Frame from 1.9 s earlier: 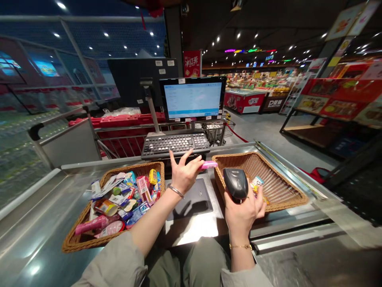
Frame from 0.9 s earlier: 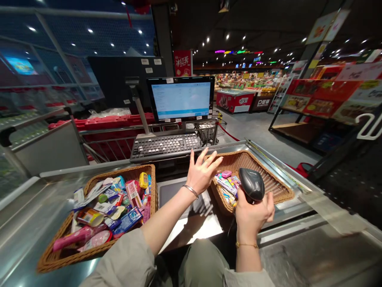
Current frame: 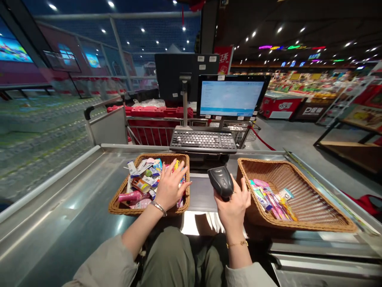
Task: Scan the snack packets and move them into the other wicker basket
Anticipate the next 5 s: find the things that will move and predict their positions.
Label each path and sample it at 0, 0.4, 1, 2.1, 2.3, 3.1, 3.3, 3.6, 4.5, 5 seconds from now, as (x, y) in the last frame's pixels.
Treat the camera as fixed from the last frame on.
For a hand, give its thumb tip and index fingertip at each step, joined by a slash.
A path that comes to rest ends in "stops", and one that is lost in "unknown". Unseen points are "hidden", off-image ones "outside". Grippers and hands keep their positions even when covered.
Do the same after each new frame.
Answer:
black handheld barcode scanner: (221, 182) (201, 181) (195, 188) (195, 189) (195, 189) (196, 189) (197, 189) (198, 188) (200, 188) (201, 187)
blue and red snack packet: (167, 196) (167, 196) (167, 196) (167, 196) (167, 196) (174, 186) (174, 179) (171, 178) (171, 173) (175, 170)
left hand: (189, 182)/(189, 168) (175, 186)/(176, 172) (170, 198)/(170, 182) (169, 199)/(168, 189) (171, 199)/(167, 191) (173, 190)/(172, 181) (171, 182)/(172, 176) (167, 181)/(169, 175) (163, 176)/(172, 170) (166, 175)/(173, 170)
right hand: (218, 190)/(223, 181) (201, 192)/(202, 187) (196, 197)/(197, 194) (195, 198)/(197, 197) (196, 198)/(198, 199) (197, 197)/(197, 193) (198, 197)/(198, 192) (198, 197)/(199, 193) (200, 196)/(201, 194) (201, 195)/(203, 188)

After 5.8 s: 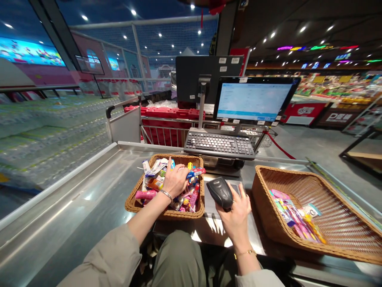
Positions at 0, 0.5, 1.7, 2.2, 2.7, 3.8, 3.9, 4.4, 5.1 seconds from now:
black handheld barcode scanner: (220, 193) (226, 192) (230, 192) (229, 192) (228, 192) (242, 193) (246, 194) (275, 201) (318, 212)
blue and red snack packet: (196, 172) (205, 169) (212, 166) (212, 165) (212, 165) (221, 164) (223, 164) (239, 168) (266, 175)
left hand: (188, 177)/(191, 172) (194, 171)/(201, 166) (204, 168)/(211, 162) (204, 168)/(211, 161) (204, 167)/(211, 161) (213, 167)/(221, 161) (217, 167)/(224, 161) (235, 171)/(243, 164) (273, 176)/(279, 172)
right hand: (220, 202)/(222, 190) (223, 200)/(228, 191) (227, 199)/(233, 194) (227, 200)/(231, 196) (226, 200)/(231, 193) (236, 200)/(246, 193) (241, 200)/(252, 192) (265, 205)/(282, 197) (302, 213)/(337, 214)

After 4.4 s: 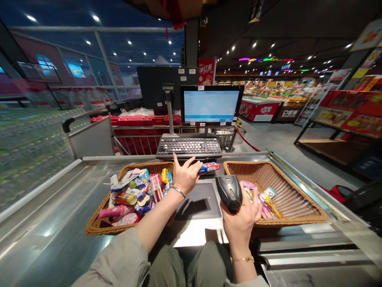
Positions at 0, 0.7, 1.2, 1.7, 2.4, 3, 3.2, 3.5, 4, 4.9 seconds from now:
black handheld barcode scanner: (229, 192) (261, 195) (283, 200) (279, 198) (218, 191) (184, 196) (180, 199) stops
blue and red snack packet: (209, 167) (231, 170) (249, 169) (247, 191) stops
left hand: (201, 172)/(205, 164) (229, 171)/(234, 166) (247, 172)/(254, 163) (244, 180)/(242, 159) (189, 194)/(182, 172) (133, 209)/(132, 189) (124, 211)/(124, 192) (119, 199)/(113, 183) (115, 194)/(110, 184) (110, 192)/(114, 191)
right hand: (222, 198)/(235, 187) (251, 198)/(273, 193) (269, 200)/(284, 201) (264, 200)/(280, 200) (212, 199)/(221, 186) (182, 204)/(185, 194) (178, 207)/(181, 198) (176, 207)/(180, 199) (174, 207)/(179, 196) (175, 207)/(181, 194)

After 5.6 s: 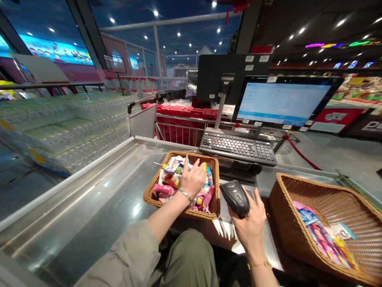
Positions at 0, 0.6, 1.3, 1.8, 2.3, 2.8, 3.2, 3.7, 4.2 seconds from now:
black handheld barcode scanner: (235, 198) (237, 198) (237, 197) (240, 196) (244, 196) stops
long white packet with purple end: hidden (196, 174) (203, 175) (213, 163) (230, 166) (232, 166) stops
left hand: (207, 175)/(207, 176) (197, 177)/(200, 166) (194, 168)/(196, 172) (205, 166)/(206, 160) (220, 169)/(221, 162) (223, 169)/(224, 161) stops
right hand: (231, 206)/(237, 195) (235, 205)/(240, 193) (234, 206)/(238, 195) (237, 205)/(243, 195) (241, 204)/(247, 201) stops

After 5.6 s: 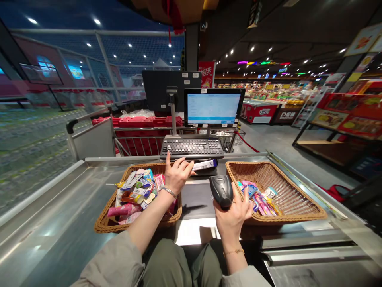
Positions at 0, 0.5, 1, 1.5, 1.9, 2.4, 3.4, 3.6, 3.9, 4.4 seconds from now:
black handheld barcode scanner: (221, 191) (234, 190) (252, 188) (274, 190) (287, 195) (268, 192) (192, 189) (189, 192) (187, 194) (187, 195)
long white packet with purple end: (205, 165) (216, 164) (232, 165) (248, 171) (261, 182) hidden hidden hidden hidden hidden
left hand: (195, 170)/(196, 163) (205, 168)/(207, 162) (220, 168)/(221, 161) (236, 167)/(240, 163) (251, 168)/(265, 163) (230, 185)/(228, 166) (147, 195)/(142, 180) (137, 195)/(131, 180) (127, 196)/(129, 186) (125, 191)/(129, 190)
right hand: (218, 197)/(227, 188) (228, 195)/(240, 186) (243, 191)/(265, 185) (262, 192)/(286, 190) (275, 196)/(290, 199) (255, 194)/(274, 194) (190, 197)/(194, 190) (187, 200)/(190, 193) (184, 202)/(188, 194) (184, 202)/(188, 194)

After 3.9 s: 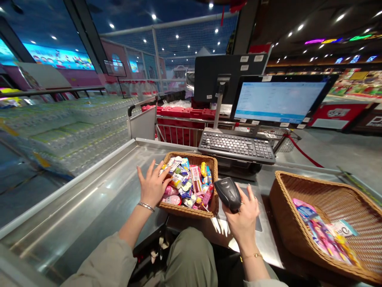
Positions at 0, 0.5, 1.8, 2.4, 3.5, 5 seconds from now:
black handheld barcode scanner: (228, 194) (228, 194) (231, 195) (232, 195) (232, 194) (240, 195)
second white packet with purple end: hidden hidden hidden (193, 173) (194, 172) (215, 166)
left hand: (170, 178)/(172, 169) (169, 173)/(172, 173) (205, 175)/(206, 177) (189, 173)/(193, 162) (191, 172)/(191, 169) (207, 167)/(206, 165)
right hand: (225, 201)/(230, 194) (224, 201)/(229, 193) (227, 201)/(234, 190) (228, 201)/(233, 193) (228, 201)/(234, 193) (236, 202)/(244, 193)

